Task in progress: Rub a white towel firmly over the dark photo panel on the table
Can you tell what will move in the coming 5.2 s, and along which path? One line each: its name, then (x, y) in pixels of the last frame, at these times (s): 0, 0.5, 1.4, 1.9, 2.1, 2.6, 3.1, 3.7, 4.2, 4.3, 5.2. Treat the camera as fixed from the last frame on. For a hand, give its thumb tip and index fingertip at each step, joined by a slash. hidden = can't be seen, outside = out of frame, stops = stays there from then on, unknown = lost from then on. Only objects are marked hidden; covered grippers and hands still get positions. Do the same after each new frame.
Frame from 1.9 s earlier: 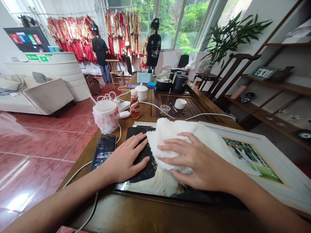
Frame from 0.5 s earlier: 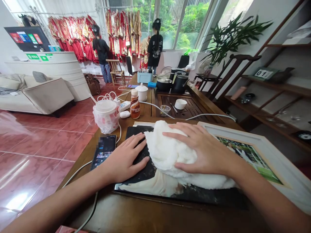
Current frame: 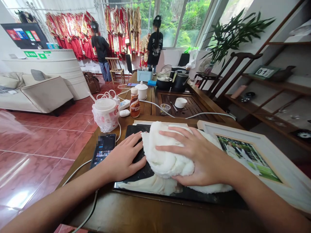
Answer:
white towel: (177, 154) (180, 146) (176, 153) (180, 145) (178, 150) (177, 154) (177, 152) (177, 154) (180, 147) (177, 154) (183, 144)
right hand: (175, 176)/(158, 150) (174, 162)/(162, 142) (174, 169)/(158, 148) (174, 156)/(163, 143) (172, 160)/(161, 149) (172, 174)/(160, 156) (173, 169)/(161, 155) (173, 171)/(159, 156) (176, 161)/(164, 150) (175, 169)/(161, 156) (178, 156)/(167, 145)

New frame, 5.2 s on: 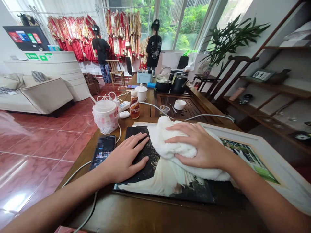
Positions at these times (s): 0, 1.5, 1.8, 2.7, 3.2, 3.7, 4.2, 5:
white towel: (182, 145) (176, 155) (184, 143) (177, 156) (176, 156) (182, 148) (185, 144) (186, 140)
right hand: (177, 156)/(167, 145) (174, 172)/(161, 158) (178, 153)/(170, 143) (174, 173)/(162, 158) (173, 171)/(162, 157) (175, 162)/(165, 149) (177, 152)/(169, 142) (176, 147)/(171, 136)

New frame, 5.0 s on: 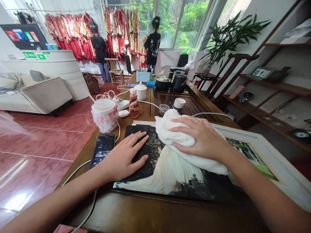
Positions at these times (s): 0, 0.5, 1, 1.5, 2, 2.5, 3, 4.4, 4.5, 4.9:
white towel: (186, 138) (188, 141) (182, 151) (186, 154) (185, 152) (188, 156) (193, 156) stops
right hand: (175, 145)/(170, 134) (180, 156)/(171, 138) (183, 169)/(167, 149) (184, 176)/(168, 154) (185, 168)/(168, 150) (185, 175)/(169, 154) (184, 171)/(172, 151) stops

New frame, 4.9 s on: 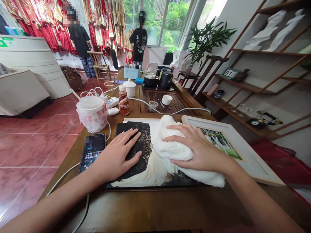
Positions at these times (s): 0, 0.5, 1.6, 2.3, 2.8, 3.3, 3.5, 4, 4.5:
white towel: (181, 148) (181, 148) (181, 148) (181, 149) (181, 148) (180, 148) (181, 147) (181, 147) (188, 157)
right hand: (172, 162)/(164, 143) (172, 163)/(164, 143) (172, 162)/(164, 143) (172, 163)/(164, 143) (172, 163)/(164, 143) (172, 164)/(164, 144) (172, 164)/(164, 144) (174, 158)/(165, 143) (179, 167)/(168, 150)

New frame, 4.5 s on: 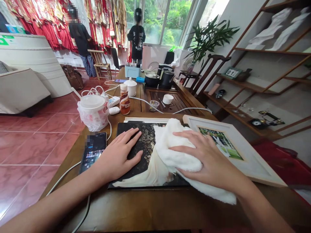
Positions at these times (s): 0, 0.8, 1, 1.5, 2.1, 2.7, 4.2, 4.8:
white towel: (190, 157) (187, 156) (188, 158) (188, 158) (188, 157) (186, 152) (185, 148) (185, 156)
right hand: (180, 167)/(170, 150) (178, 163)/(170, 156) (178, 165)/(170, 157) (178, 165)/(171, 158) (178, 163)/(172, 157) (176, 158)/(170, 153) (181, 155)/(172, 154) (182, 162)/(171, 160)

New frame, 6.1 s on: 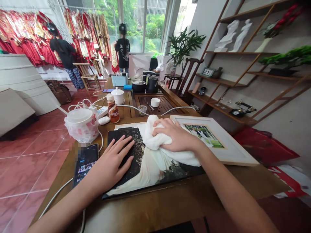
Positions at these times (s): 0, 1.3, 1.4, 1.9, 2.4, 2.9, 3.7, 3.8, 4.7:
white towel: (169, 140) (171, 147) (173, 151) (172, 147) (173, 149) (173, 146) (167, 134) (166, 134) (159, 144)
left hand: (131, 158)/(137, 142) (145, 188)/(152, 158) (144, 188)/(151, 159) (144, 190)/(152, 160) (144, 191)/(151, 160) (144, 192)/(152, 162) (144, 188)/(153, 157) (144, 187)/(153, 157) (143, 180)/(138, 149)
right hand: (160, 145)/(155, 140) (167, 161)/(162, 156) (170, 165)/(167, 162) (162, 158)/(166, 156) (166, 163)/(169, 162) (161, 156)/(165, 155) (159, 148)/(154, 134) (160, 148)/(153, 131) (162, 160)/(146, 148)

